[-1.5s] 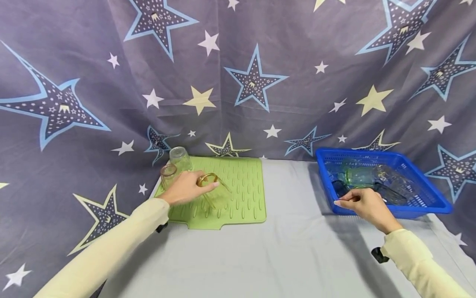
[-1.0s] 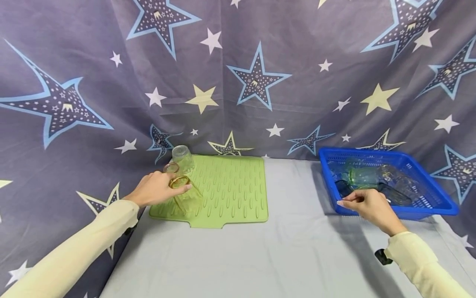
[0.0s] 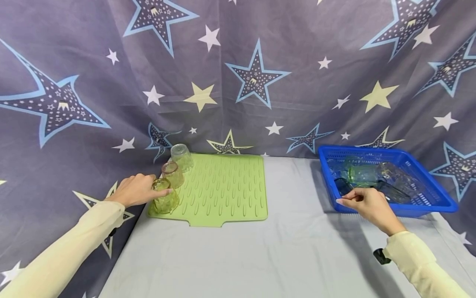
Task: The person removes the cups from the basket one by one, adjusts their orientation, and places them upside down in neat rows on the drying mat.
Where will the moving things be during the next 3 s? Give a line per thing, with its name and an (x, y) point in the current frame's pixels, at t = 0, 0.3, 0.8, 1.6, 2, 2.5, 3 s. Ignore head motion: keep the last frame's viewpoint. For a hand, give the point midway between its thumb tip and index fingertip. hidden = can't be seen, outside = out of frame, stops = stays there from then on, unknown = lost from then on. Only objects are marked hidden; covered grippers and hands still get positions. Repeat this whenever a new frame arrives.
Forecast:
left hand: (157, 190) (157, 192) (154, 175) (198, 171) (234, 179) (274, 193) (309, 204)
right hand: (332, 201) (332, 201) (331, 201) (332, 200) (334, 196) (346, 186) (349, 182)

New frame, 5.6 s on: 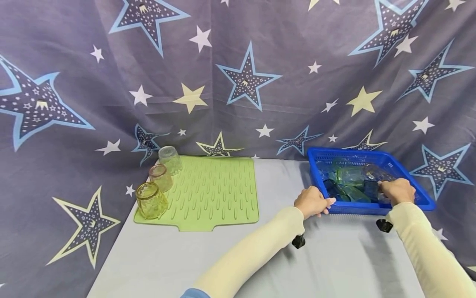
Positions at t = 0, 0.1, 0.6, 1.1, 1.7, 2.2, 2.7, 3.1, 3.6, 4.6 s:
dark smoky gray glass cup: (376, 191) (377, 191) (383, 189) (387, 187) (381, 185) (364, 185) (342, 185) (332, 184) (298, 170) (235, 169)
left hand: (324, 203) (324, 203) (324, 203) (324, 203) (323, 203) (323, 192) (322, 183) (312, 176) (282, 163) (223, 157)
right hand: (375, 189) (375, 188) (387, 183) (391, 182) (387, 180) (372, 181) (352, 184) (339, 186) (321, 200) (322, 202)

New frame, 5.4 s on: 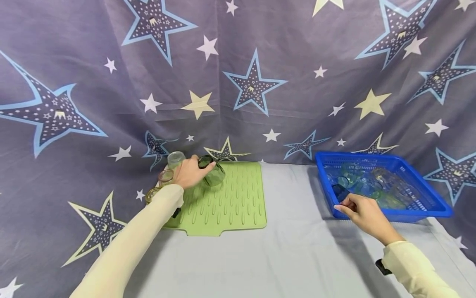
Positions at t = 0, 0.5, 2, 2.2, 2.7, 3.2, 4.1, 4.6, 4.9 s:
dark smoky gray glass cup: (212, 171) (201, 167) stops
left hand: (201, 161) (193, 158) (196, 161) (197, 163) (193, 162) (205, 161) (286, 186) (323, 207) (334, 207)
right hand: (331, 207) (331, 207) (331, 207) (332, 206) (331, 206) (332, 206) (334, 203) (347, 202) (351, 202)

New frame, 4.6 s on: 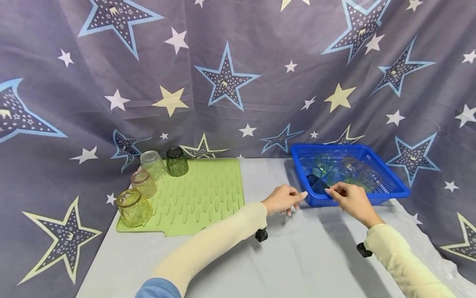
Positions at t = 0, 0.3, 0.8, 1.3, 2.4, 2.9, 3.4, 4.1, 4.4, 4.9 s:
pale amber glass cup: hidden hidden hidden hidden (364, 186) (366, 185) (368, 183) (367, 175) (364, 174) (362, 174)
left hand: (298, 198) (308, 197) stops
right hand: (320, 191) (324, 191) (330, 187) (350, 183) (364, 188) (365, 186) (367, 182) (368, 176) stops

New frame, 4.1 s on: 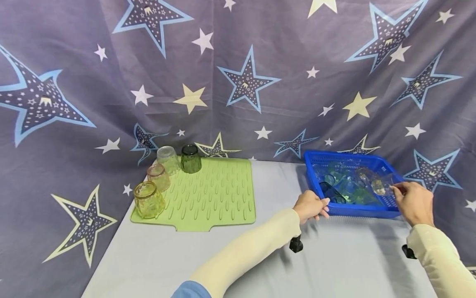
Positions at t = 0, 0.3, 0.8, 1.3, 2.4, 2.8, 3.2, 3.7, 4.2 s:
pale amber glass cup: (384, 185) (381, 184) (378, 184) (365, 184) (328, 186) (312, 179) (286, 177) (249, 179) (216, 185)
left hand: (321, 204) (321, 204) (320, 204) (316, 202) (312, 180) (301, 173) (278, 171) (242, 174) (210, 174)
right hand: (385, 187) (382, 186) (382, 187) (368, 188) (331, 191) (321, 195) (317, 200) stops

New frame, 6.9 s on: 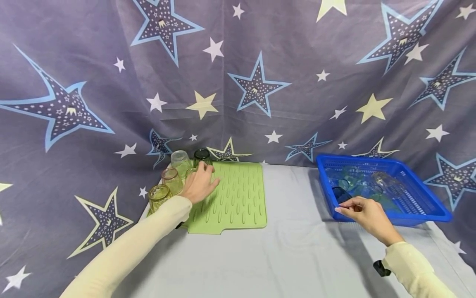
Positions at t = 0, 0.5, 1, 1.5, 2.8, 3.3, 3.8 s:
left hand: (213, 174) (254, 188) (289, 199) (320, 209) (333, 210) stops
right hand: (330, 207) (334, 202) (341, 194) (343, 193) (378, 198) (368, 198) (365, 204)

